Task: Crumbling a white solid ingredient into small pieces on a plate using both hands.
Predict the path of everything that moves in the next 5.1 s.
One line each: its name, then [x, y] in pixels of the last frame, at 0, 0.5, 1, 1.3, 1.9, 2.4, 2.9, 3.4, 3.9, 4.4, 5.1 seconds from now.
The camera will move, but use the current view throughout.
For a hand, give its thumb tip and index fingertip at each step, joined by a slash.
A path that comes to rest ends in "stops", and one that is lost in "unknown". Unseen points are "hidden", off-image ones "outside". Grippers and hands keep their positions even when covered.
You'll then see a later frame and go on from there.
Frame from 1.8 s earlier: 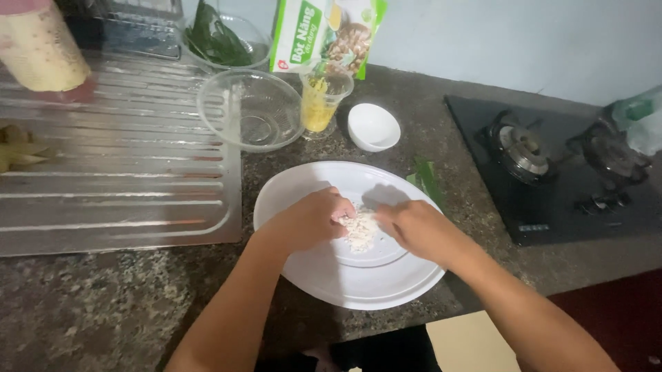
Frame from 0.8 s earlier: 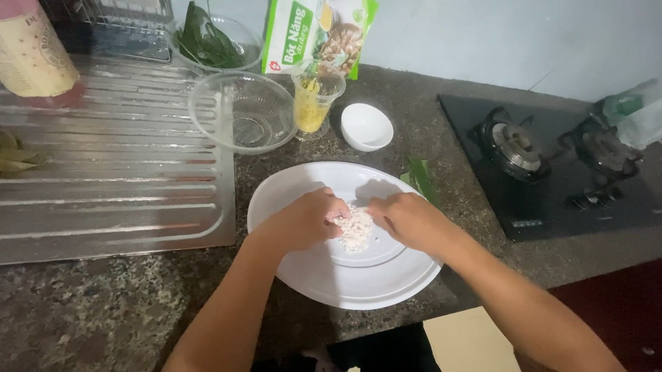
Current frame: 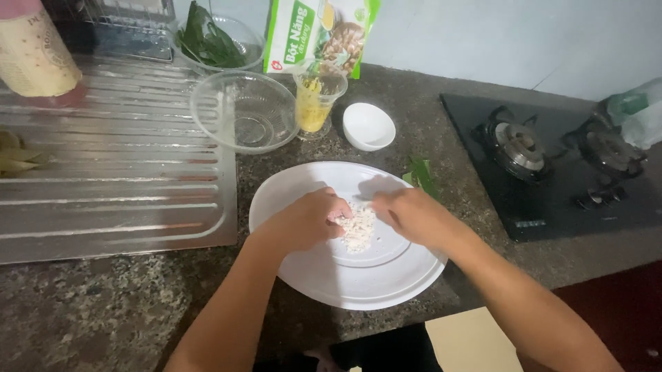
left hand: [342, 226]/[344, 219] [343, 225]/[342, 219] [341, 226]/[342, 221] [341, 226]/[343, 220] [341, 226]/[345, 221] [338, 220]/[341, 218] [333, 207]/[341, 206] [332, 198]/[334, 208] [339, 199]/[333, 211] [332, 200]/[332, 213] [332, 201]/[331, 213]
right hand: [384, 213]/[376, 213] [379, 220]/[389, 229] [376, 217]/[384, 225] [377, 216]/[383, 225] [377, 217]/[383, 223] [372, 218]/[377, 221] [373, 227]/[366, 225] [370, 213]/[365, 212] [362, 208]/[368, 215] [367, 209]/[378, 214] [366, 212]/[375, 217]

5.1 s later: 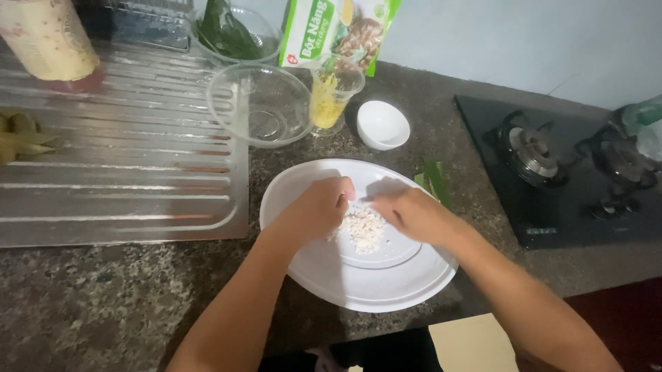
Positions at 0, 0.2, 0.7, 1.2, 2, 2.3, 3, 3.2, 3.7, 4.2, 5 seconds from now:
right hand: [378, 213]/[386, 218] [376, 210]/[385, 216] [375, 212]/[371, 217] [379, 224]/[378, 227] [372, 231]/[374, 237] [373, 225]/[373, 231] [370, 224]/[368, 229] [370, 224]/[370, 230] [373, 219]/[372, 223] [373, 225]/[364, 226] [375, 216]/[372, 220]

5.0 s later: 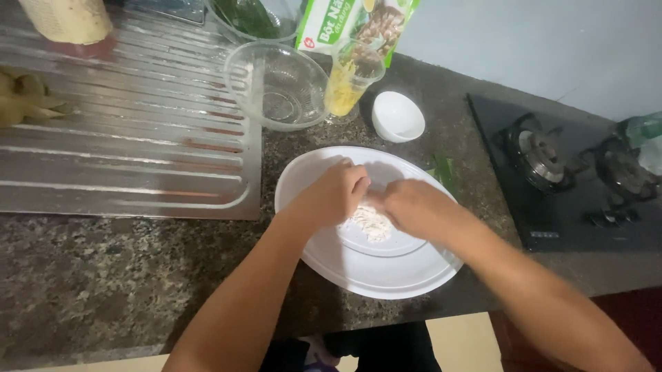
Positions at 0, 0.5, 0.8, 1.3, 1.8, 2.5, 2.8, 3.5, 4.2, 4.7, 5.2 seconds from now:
left hand: [361, 178]/[354, 193] [359, 180]/[353, 185] [363, 159]/[352, 180] [357, 169]/[345, 174] [345, 177]/[337, 169] [398, 184]/[392, 202] [395, 183]/[385, 197] [392, 187]/[379, 203] [396, 189]/[384, 204] [393, 187]/[381, 206] [395, 183]/[385, 197]
right hand: [385, 206]/[381, 211] [381, 205]/[375, 205] [378, 201]/[371, 201] [378, 232]/[377, 228] [384, 225]/[386, 225] [391, 224]/[391, 224] [386, 230]/[387, 234] [388, 225]/[389, 226] [404, 226]/[396, 219] [397, 230]/[389, 223] [393, 215]/[390, 212]

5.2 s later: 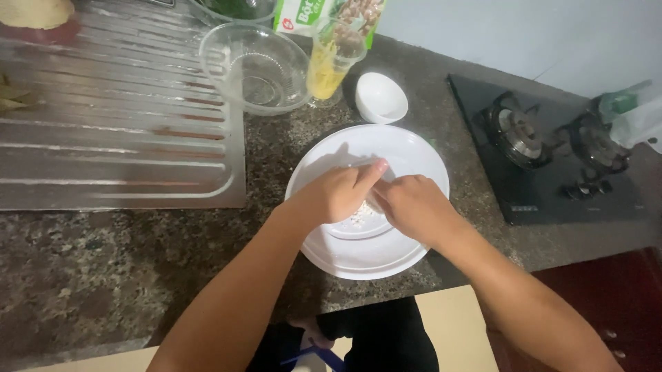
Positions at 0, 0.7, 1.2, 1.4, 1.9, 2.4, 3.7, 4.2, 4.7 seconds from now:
white crumbly ingredient: [364, 211] [364, 211] [364, 211] [364, 211] [364, 211] [364, 211] [384, 192] [396, 186] [401, 188]
left hand: [383, 162]/[373, 178] [388, 148]/[381, 153] [393, 149]/[383, 151] [392, 151]/[383, 151] [393, 162]/[387, 150] [390, 171]/[387, 152] [362, 227]/[367, 177] [344, 217]/[361, 170] [388, 220]/[373, 175]
right hand: [381, 196]/[378, 194] [380, 202]/[372, 193] [390, 193]/[381, 183] [390, 196]/[379, 187] [387, 201]/[378, 193] [392, 193]/[386, 188] [395, 211]/[395, 212] [387, 191]/[391, 197] [390, 202]/[390, 205]

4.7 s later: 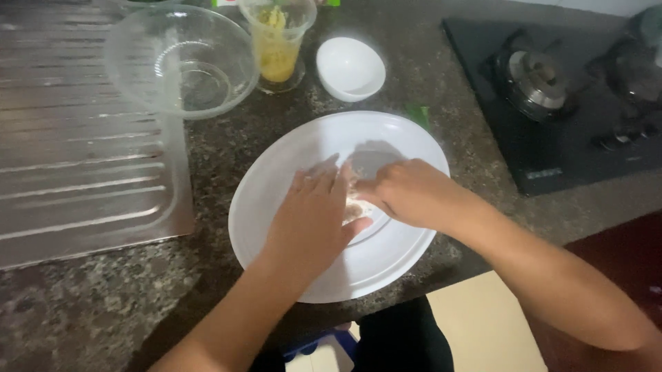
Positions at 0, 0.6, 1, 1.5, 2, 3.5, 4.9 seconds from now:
white crumbly ingredient: [356, 202] [342, 200] [345, 200] [338, 203] [344, 208] [348, 199] [348, 202]
clear plastic spoon: [353, 171] [362, 166] [369, 163] [362, 172] hidden [356, 173] [356, 172]
left hand: [370, 220]/[349, 168] [315, 209]/[331, 170] [350, 223]/[330, 172] [338, 225]/[333, 185] [335, 212]/[331, 205] [337, 183]/[343, 179] [350, 177]/[356, 166]
right hand: [371, 197]/[374, 199] [379, 169]/[365, 165] [375, 162]/[399, 183] [379, 171]/[402, 188] [365, 181]/[389, 186] [369, 176]/[355, 177] [373, 176]/[365, 186]

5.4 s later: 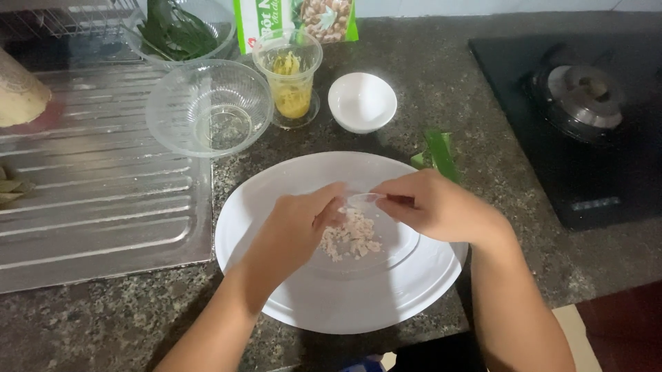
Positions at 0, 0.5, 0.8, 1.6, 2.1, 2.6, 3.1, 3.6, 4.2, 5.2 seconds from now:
white crumbly ingredient: [350, 235] [350, 235] [350, 235] [350, 235] [350, 235] [350, 235] [350, 235] [343, 229] [334, 216] [333, 230]
clear plastic spoon: [366, 196] [373, 199] [376, 204] [381, 196] [395, 193] [395, 201] [438, 194] stops
left hand: [346, 203]/[354, 188] [340, 204]/[355, 196] [339, 205]/[352, 200] [352, 215]/[357, 211] [330, 220]/[353, 213] [347, 216]/[354, 206] [337, 223]/[348, 197] [320, 225]/[319, 229] [316, 210]/[311, 222] [314, 204]/[316, 216]
right hand: [383, 202]/[379, 213] [374, 199]/[372, 208] [371, 210]/[379, 214] [363, 204]/[377, 207] [393, 206]/[388, 183] [385, 229]/[374, 193] [379, 244]/[371, 224] [372, 239]/[371, 238] [319, 270]/[301, 268] [350, 238]/[347, 218]

